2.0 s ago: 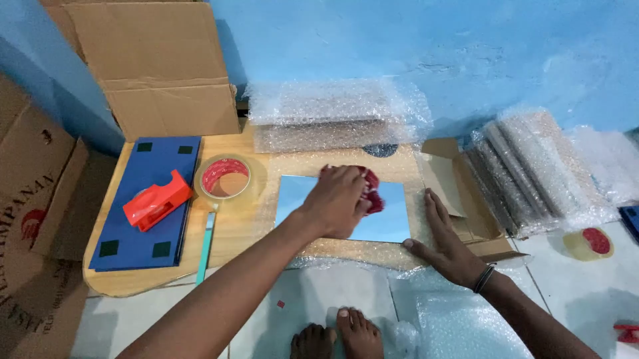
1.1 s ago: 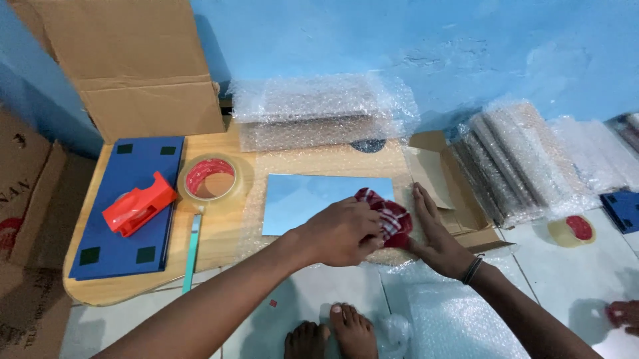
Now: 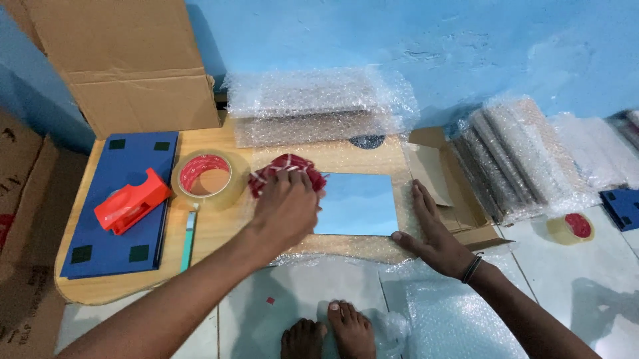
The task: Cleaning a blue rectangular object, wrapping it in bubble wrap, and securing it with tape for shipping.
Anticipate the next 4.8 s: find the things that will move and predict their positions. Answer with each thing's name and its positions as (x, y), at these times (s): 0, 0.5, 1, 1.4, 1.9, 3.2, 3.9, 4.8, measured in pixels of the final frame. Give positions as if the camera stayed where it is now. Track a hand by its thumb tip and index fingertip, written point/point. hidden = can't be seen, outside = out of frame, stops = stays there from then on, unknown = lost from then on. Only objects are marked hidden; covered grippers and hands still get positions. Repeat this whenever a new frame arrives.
red and white striped cloth: (287, 170) (324, 161) (381, 198) (342, 198) (294, 161) (383, 209) (374, 206) (294, 198)
left hand: (314, 207)/(299, 185) (358, 199)/(339, 178) (391, 235)/(382, 229) (350, 228)/(334, 224) (327, 205)/(307, 189) (397, 244)/(373, 235) (374, 241)/(368, 233) (282, 212)/(277, 218)

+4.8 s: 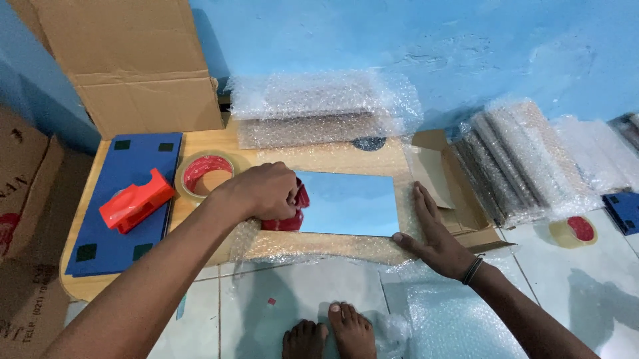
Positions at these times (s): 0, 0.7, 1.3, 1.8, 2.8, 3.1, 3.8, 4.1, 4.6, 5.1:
red and white striped cloth: (297, 197) (354, 188) (314, 165) (177, 150) (165, 152) stops
left hand: (284, 211)/(279, 217) (356, 223)/(360, 208) (300, 173)/(310, 174) (165, 153)/(166, 144) (286, 248)/(290, 239) (291, 219)/(288, 225) (290, 224)/(297, 219) (300, 234)/(302, 223) (299, 235)/(296, 221) (280, 227)/(280, 202)
right hand: (392, 237)/(415, 187) (392, 236)/(415, 187) (398, 238)/(414, 188) (397, 240)/(414, 190) (385, 258)/(381, 246) (390, 226)/(381, 215) (349, 259)/(350, 238) (340, 270)/(344, 224) (378, 247)/(369, 214) (384, 242)/(372, 206)

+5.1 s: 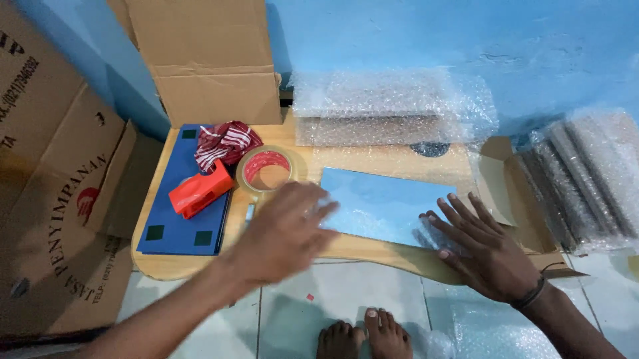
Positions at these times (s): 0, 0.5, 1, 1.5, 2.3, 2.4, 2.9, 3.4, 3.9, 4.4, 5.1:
red tape dispenser: (202, 189) (207, 193) (241, 203) (322, 247) (335, 254) (337, 256) (363, 240) (414, 201) (402, 203) (397, 196) (414, 173)
clear bubble wrap sheet: (387, 205) (391, 210) (391, 210) (391, 210) (391, 210) (391, 210) (391, 210) (391, 210) (391, 210) (394, 220) (382, 226)
left hand: (336, 233)/(337, 207) (197, 216)/(181, 196) (211, 228)/(205, 217) (281, 272)/(278, 265) (300, 266)/(288, 274) (303, 265)/(294, 275) (311, 236)/(344, 218) (388, 176)/(417, 174) (381, 181)/(423, 179) (379, 183)/(407, 187) (392, 200)/(412, 184)
right hand: (440, 257)/(430, 217) (414, 252)/(410, 221) (402, 256)/(397, 224) (354, 280)/(346, 238) (365, 267)/(360, 266) (367, 262)/(357, 267) (414, 248)/(383, 240) (445, 227)/(421, 236) (414, 235)/(407, 251) (399, 234)/(394, 251) (399, 227)/(414, 223)

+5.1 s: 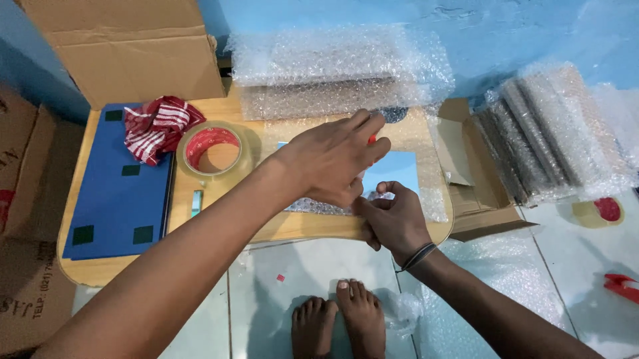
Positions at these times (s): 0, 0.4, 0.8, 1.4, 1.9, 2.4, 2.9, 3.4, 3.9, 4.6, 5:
red tape dispenser: (370, 143) (370, 144) (356, 172) (348, 172) (358, 167) (350, 152) (345, 149) (353, 147) (351, 151) (350, 148) (346, 148)
clear bubble wrap sheet: (334, 205) (342, 204) (334, 196) (336, 196) (345, 196) (347, 195) (346, 197) (349, 198) (349, 197) (346, 192) (346, 192)
left hand: (349, 174)/(368, 155) (342, 179)/(369, 160) (338, 170)/(362, 160) (350, 141)/(360, 159) (355, 140)/(370, 155) (338, 134)/(355, 138) (340, 127)/(357, 120) (367, 166)/(362, 125) (367, 144)/(368, 125) (366, 134)/(368, 121) (357, 131)/(363, 119)
right hand: (358, 201)/(374, 195) (359, 200)/(374, 192) (357, 199)/(373, 197) (358, 198)/(371, 193) (359, 200)/(369, 194) (351, 196)/(369, 192) (351, 196)/(362, 176) (351, 200)/(368, 174) (352, 198)/(364, 178) (351, 195)/(363, 194) (349, 198)/(359, 202)

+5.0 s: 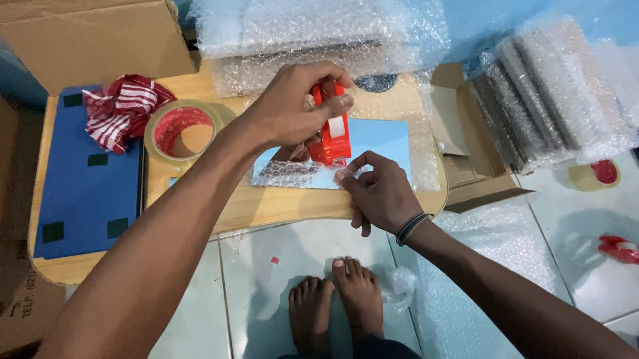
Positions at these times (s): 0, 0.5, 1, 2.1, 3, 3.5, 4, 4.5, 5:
red tape dispenser: (332, 125) (329, 125) (336, 135) (336, 135) (336, 138) (336, 139) (303, 87) (249, 106) (217, 119)
blue rectangular mirror: (332, 156) (332, 156) (332, 156) (332, 156) (332, 156) (332, 156) (332, 156) (332, 156) (317, 157)
clear bubble wrap sheet: (329, 175) (327, 175) (329, 178) (328, 177) (329, 177) (328, 176) (329, 170) (325, 164) (320, 163)
left hand: (343, 105)/(349, 91) (338, 97)/(342, 94) (360, 93)/(354, 105) (353, 105)/(351, 105) (352, 101)/(345, 109) (351, 102)/(347, 107) (306, 37)/(307, 51) (250, 42)/(267, 50) (215, 53)/(231, 57)
right hand: (338, 178)/(350, 182) (338, 175)/(352, 163) (347, 179)/(353, 157) (347, 178)/(353, 156) (342, 176)/(355, 154) (349, 180)/(355, 156) (341, 178)/(352, 159) (345, 166)/(344, 159) (333, 165)/(338, 163)

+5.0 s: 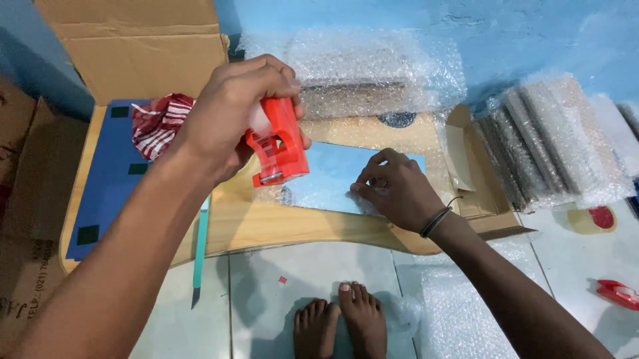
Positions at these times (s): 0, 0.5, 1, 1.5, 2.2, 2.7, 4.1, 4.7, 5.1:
red tape dispenser: (277, 140) (290, 180) (287, 193) (257, 192) (68, 162) (60, 183) (85, 195) stops
blue rectangular mirror: (347, 179) (353, 174) (352, 179) (352, 179) (352, 179) (352, 179) (354, 185) (351, 194) (358, 204)
clear bubble wrap sheet: (344, 185) (349, 183) (353, 182) (353, 182) (353, 182) (353, 182) (356, 183) (353, 190) (359, 198)
left hand: (286, 85)/(296, 88) (310, 130)/(313, 133) (309, 143)/(314, 144) (271, 142)/(280, 146) (6, 123)/(46, 126) (81, 213)/(31, 165) (329, 259)/(334, 201) (297, 260)/(319, 212) (284, 260)/(294, 214)
right hand: (357, 189)/(361, 187) (353, 186)/(375, 155) (361, 171)/(367, 164) (362, 173)/(369, 165) (372, 160)/(368, 164) (402, 146)/(388, 145) (382, 261)/(389, 212) (388, 259)/(390, 221) (405, 267)/(401, 240)

